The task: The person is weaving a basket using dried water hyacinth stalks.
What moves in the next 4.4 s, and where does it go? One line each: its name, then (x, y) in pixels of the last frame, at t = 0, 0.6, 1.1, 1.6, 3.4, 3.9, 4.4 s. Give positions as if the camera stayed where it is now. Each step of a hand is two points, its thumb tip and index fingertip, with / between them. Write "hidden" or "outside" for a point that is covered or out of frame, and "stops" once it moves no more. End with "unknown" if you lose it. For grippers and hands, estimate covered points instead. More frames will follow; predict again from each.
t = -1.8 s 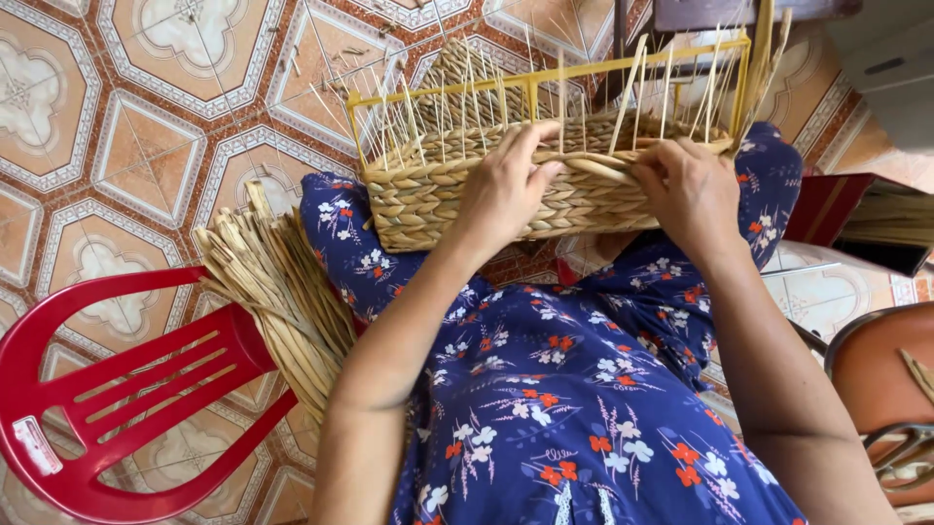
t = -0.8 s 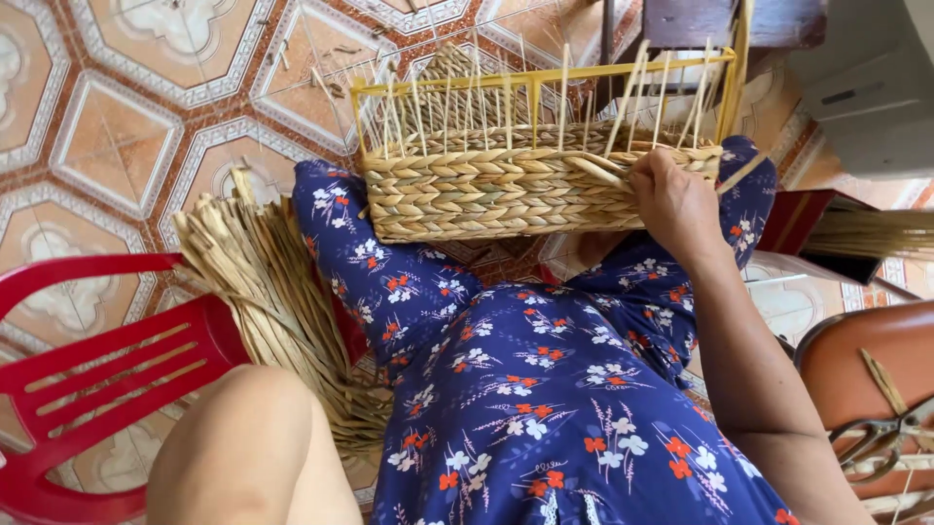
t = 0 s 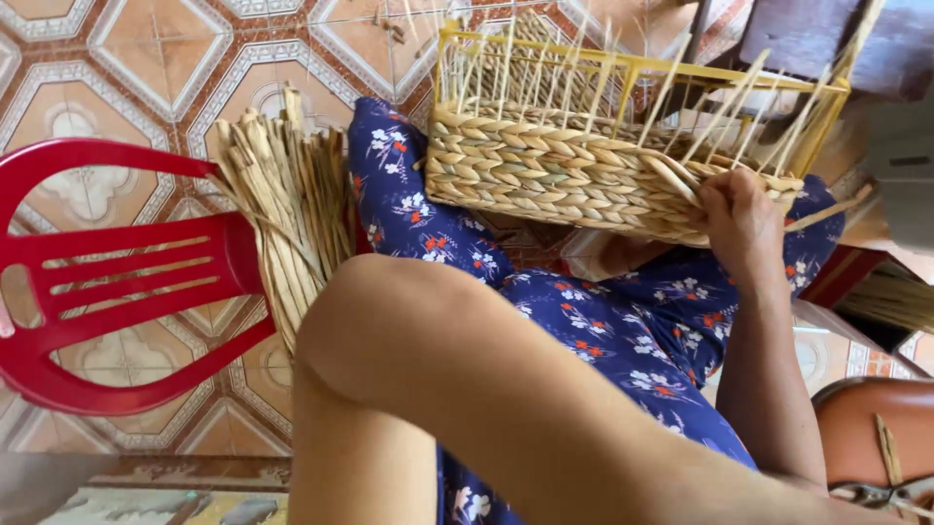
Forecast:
thin dried hyacinth stalk: hidden hidden hidden hidden hidden (310, 222) (273, 202)
left hand: (846, 433)/(912, 440) (519, 253)/(535, 247) (266, 203)/(252, 207) (214, 174)/(215, 172) (242, 195)/(233, 185) (307, 185)/(316, 215) (202, 159)/(208, 153)
right hand: (708, 191)/(709, 194) (781, 237)/(774, 253) (842, 275)/(835, 272) (823, 244)/(814, 238) (858, 137)/(865, 123) unknown

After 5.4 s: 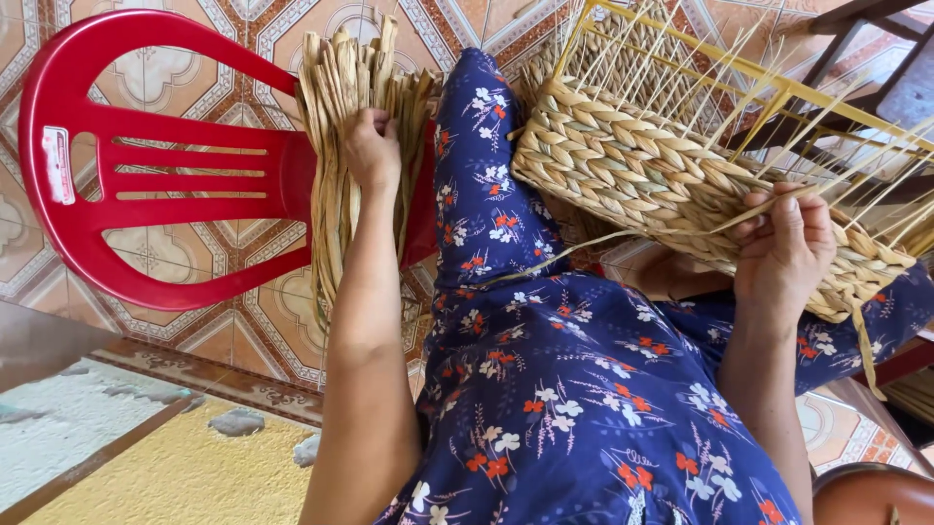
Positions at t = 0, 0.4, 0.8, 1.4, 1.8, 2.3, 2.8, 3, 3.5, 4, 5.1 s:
thin dried hyacinth stalk: (649, 232) (653, 232) (650, 235) (651, 239) (651, 235) (643, 233) (646, 233) (646, 233) (646, 233) (639, 230) (772, 282)
flat dried hyacinth stalk: hidden hidden hidden (356, 190) (320, 187) (294, 203) (322, 149) (322, 149) (328, 172) (352, 114) outside
left hand: (390, 122)/(383, 120) (381, 117)/(377, 112) (404, 116)/(394, 116) (349, 93)/(360, 89) (252, 27)/(262, 12) (265, 17)/(245, 4) (379, 145)/(369, 137) (370, 135)/(366, 133) (315, 135)/(305, 135) (349, 111)/(358, 105) (592, 147)/(612, 138)
right hand: (793, 198)/(782, 198) (788, 202)/(779, 201) (784, 205)/(777, 201) (781, 205)/(775, 205) (783, 198)/(773, 200) (776, 198)/(765, 200) (777, 199)/(765, 203) (775, 200)/(764, 204) (773, 201)/(763, 205) (784, 197)/(777, 191) outside

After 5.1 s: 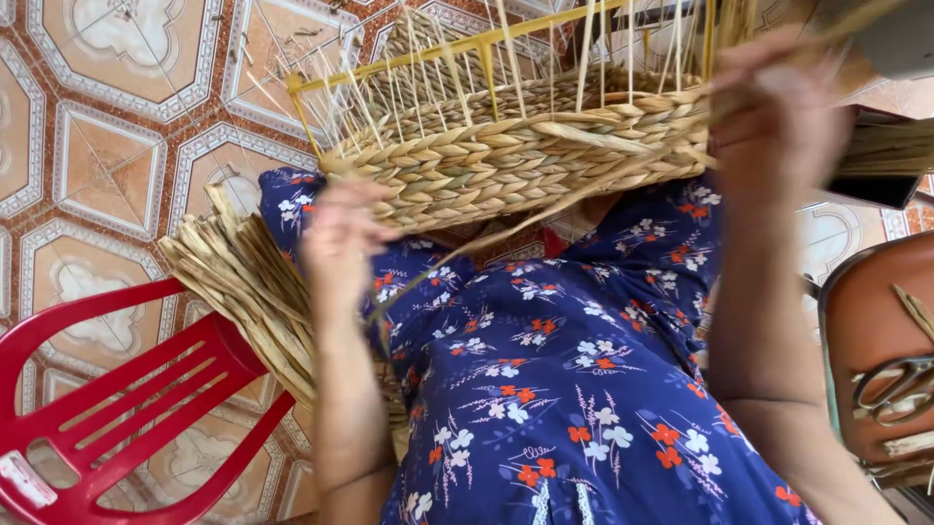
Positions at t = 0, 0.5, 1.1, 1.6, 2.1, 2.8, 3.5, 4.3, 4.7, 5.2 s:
woven basket with yellow frame: (511, 124) (511, 124) (511, 124) (502, 138) (503, 139) (492, 144) (489, 144) (486, 141) stops
flat dried hyacinth stalk: (788, 61) (729, 68) (661, 76) (688, 136) (699, 139) (682, 143) (641, 49) (639, 108) (690, 127) (626, 50)
left hand: (364, 205)/(370, 188) (114, 325)/(109, 316) (278, 199)/(274, 186) (543, 126)/(534, 115) (538, 154)/(533, 146) (532, 123)/(525, 117) (537, 131)/(541, 134) (513, 101)/(512, 104) (573, 126)/(571, 121) (552, 124)/(556, 115)

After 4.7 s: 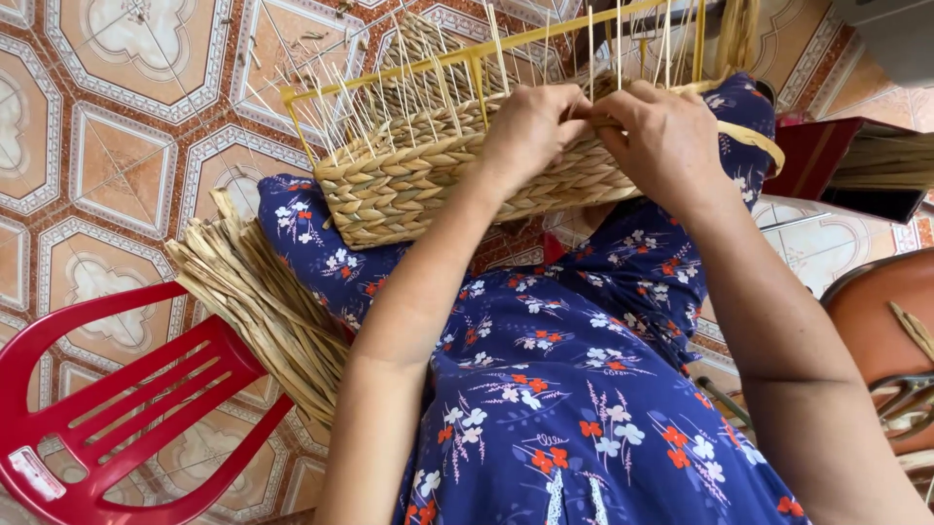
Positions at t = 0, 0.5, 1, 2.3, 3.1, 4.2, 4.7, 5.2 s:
woven basket with yellow frame: (501, 134) (496, 135) (494, 140) (494, 140) (494, 137) (532, 135) stops
flat dried hyacinth stalk: (708, 124) (642, 47) (698, 99) (676, 60) (678, 101) (713, 115) (713, 115) (703, 128)
left hand: (590, 122)/(588, 118) (568, 121)/(572, 111) (582, 126)/(582, 126) (604, 107)/(596, 113) (615, 113)/(621, 110) (260, 251)/(255, 237) (224, 326)/(214, 325) (233, 244)/(236, 239)
right hand: (596, 133)/(604, 120) (598, 97)/(591, 71) (628, 116)/(622, 112) (628, 114)/(627, 110) (667, 108)/(671, 72) unknown

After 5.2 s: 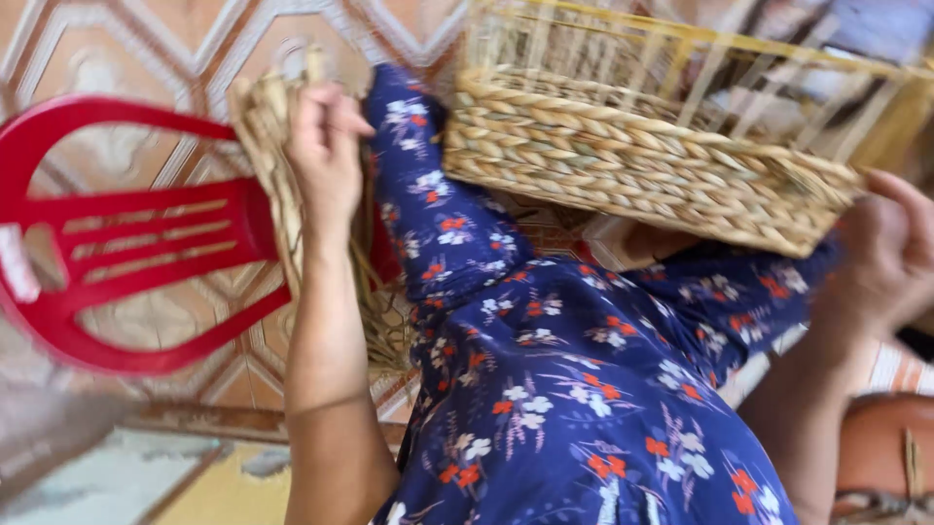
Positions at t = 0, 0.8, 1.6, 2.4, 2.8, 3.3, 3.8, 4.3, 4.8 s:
woven basket with yellow frame: (664, 128) (603, 123) (607, 119) (610, 119) (599, 114) (597, 114) stops
flat dried hyacinth stalk: (818, 187) (793, 201) (825, 189) (854, 117) (789, 96) (766, 207) (772, 206) (771, 194) (770, 193)
left hand: (347, 109)/(351, 106) (750, 140)/(751, 127) (738, 158)/(742, 155) (766, 140)/(748, 146) (760, 142)/(762, 132) (752, 136)/(749, 141) (769, 111)/(766, 115) (784, 120)/(793, 85) (779, 124)/(770, 109)
right hand: (835, 210)/(848, 191) outside (762, 152)/(767, 128) (837, 139)/(841, 135) (784, 124)/(781, 112) (855, 132)/(848, 118) (824, 167)/(829, 163) (785, 181)/(821, 168) (786, 182)/(829, 164)

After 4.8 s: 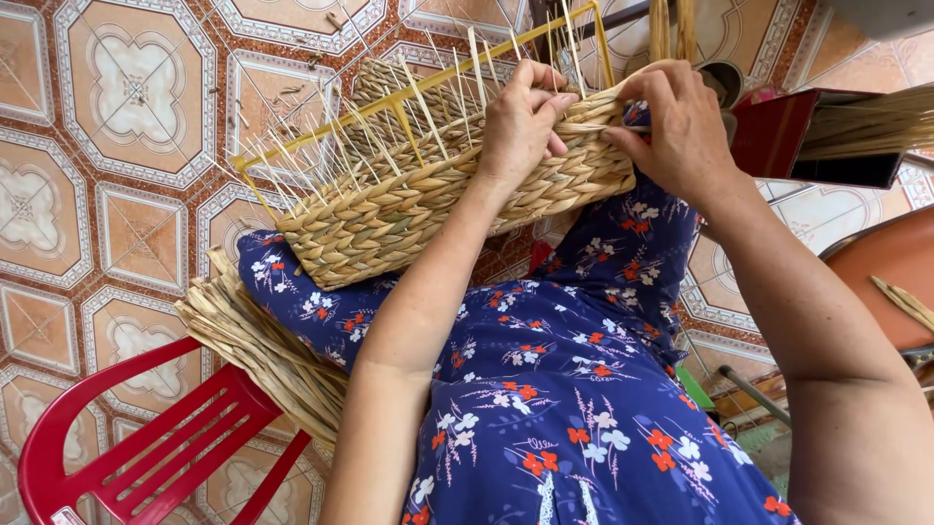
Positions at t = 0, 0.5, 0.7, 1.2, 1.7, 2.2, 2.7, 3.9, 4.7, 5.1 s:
flat dried hyacinth stalk: (642, 127) (663, 100) (668, 61) (672, 25) (643, 94) (662, 93) (657, 84) (622, 49) (683, 63) (699, 74)
left hand: (569, 93)/(556, 84) (577, 96)/(576, 91) (602, 108)/(595, 113) (584, 96)/(582, 90) (595, 103)/(601, 98) (566, 86)/(571, 71) (620, 105)/(613, 88) (597, 88)/(598, 97) (427, 93)/(432, 77) (530, 116)/(540, 110)
right hand: (611, 133)/(631, 101) (643, 113)/(654, 104) (638, 72)/(639, 68) (611, 77)/(602, 69) (640, 87)/(632, 43) (655, 96)/(670, 79) (654, 91)/(671, 81) (643, 51)/(627, 53) (740, 26)/(728, 32) (779, 24)/(764, 33)

